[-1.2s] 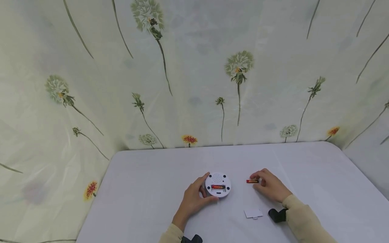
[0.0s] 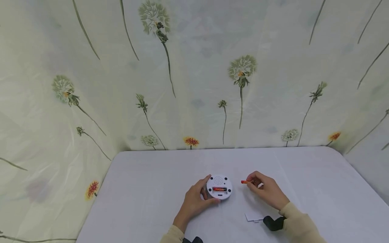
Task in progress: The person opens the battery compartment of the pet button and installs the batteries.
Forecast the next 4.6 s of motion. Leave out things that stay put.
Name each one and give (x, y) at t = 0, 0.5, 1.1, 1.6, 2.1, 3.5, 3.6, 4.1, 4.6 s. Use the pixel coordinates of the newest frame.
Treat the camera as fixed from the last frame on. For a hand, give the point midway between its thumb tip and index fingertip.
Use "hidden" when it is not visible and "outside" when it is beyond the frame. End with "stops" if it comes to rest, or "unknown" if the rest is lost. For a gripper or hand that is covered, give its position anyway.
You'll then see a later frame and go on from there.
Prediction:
red and black battery: (247, 182) (235, 186) (222, 189) (219, 190) (218, 189) hidden hidden (221, 192) (222, 192)
right hand: (252, 181) (240, 184) (232, 187) (229, 188) (223, 188) (224, 173) (223, 174) (221, 177) (221, 178)

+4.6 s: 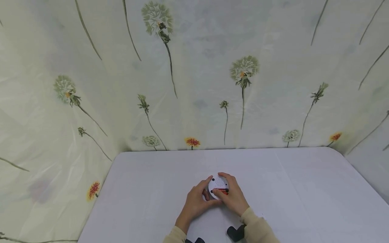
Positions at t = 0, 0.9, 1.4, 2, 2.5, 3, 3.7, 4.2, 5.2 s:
white battery cover: hidden hidden (253, 218) (256, 216) (256, 219) (255, 218) (253, 216) (245, 207) (231, 194)
right hand: (223, 179) (231, 176) (250, 189) (262, 216) (260, 219) (263, 220) (262, 219) (255, 211) (241, 198)

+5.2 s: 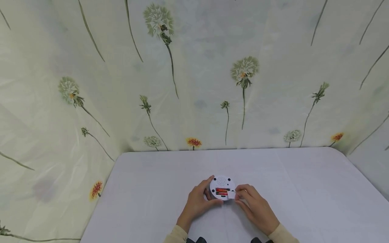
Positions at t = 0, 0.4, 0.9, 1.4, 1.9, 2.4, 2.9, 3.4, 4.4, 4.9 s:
white battery cover: (232, 194) (228, 192) (222, 192) (221, 191) (220, 191) (219, 191) (220, 191) (224, 193) stops
right hand: (242, 198) (238, 195) (232, 194) (230, 194) (229, 193) (229, 193) (228, 193) (231, 182) stops

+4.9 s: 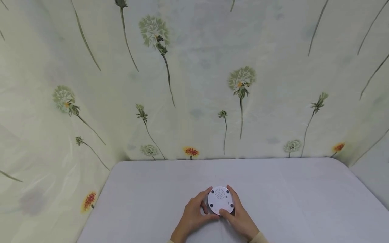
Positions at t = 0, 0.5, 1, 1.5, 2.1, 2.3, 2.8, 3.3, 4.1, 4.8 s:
right hand: (228, 193) (231, 195) (234, 199) (235, 198) (237, 196) (236, 196) stops

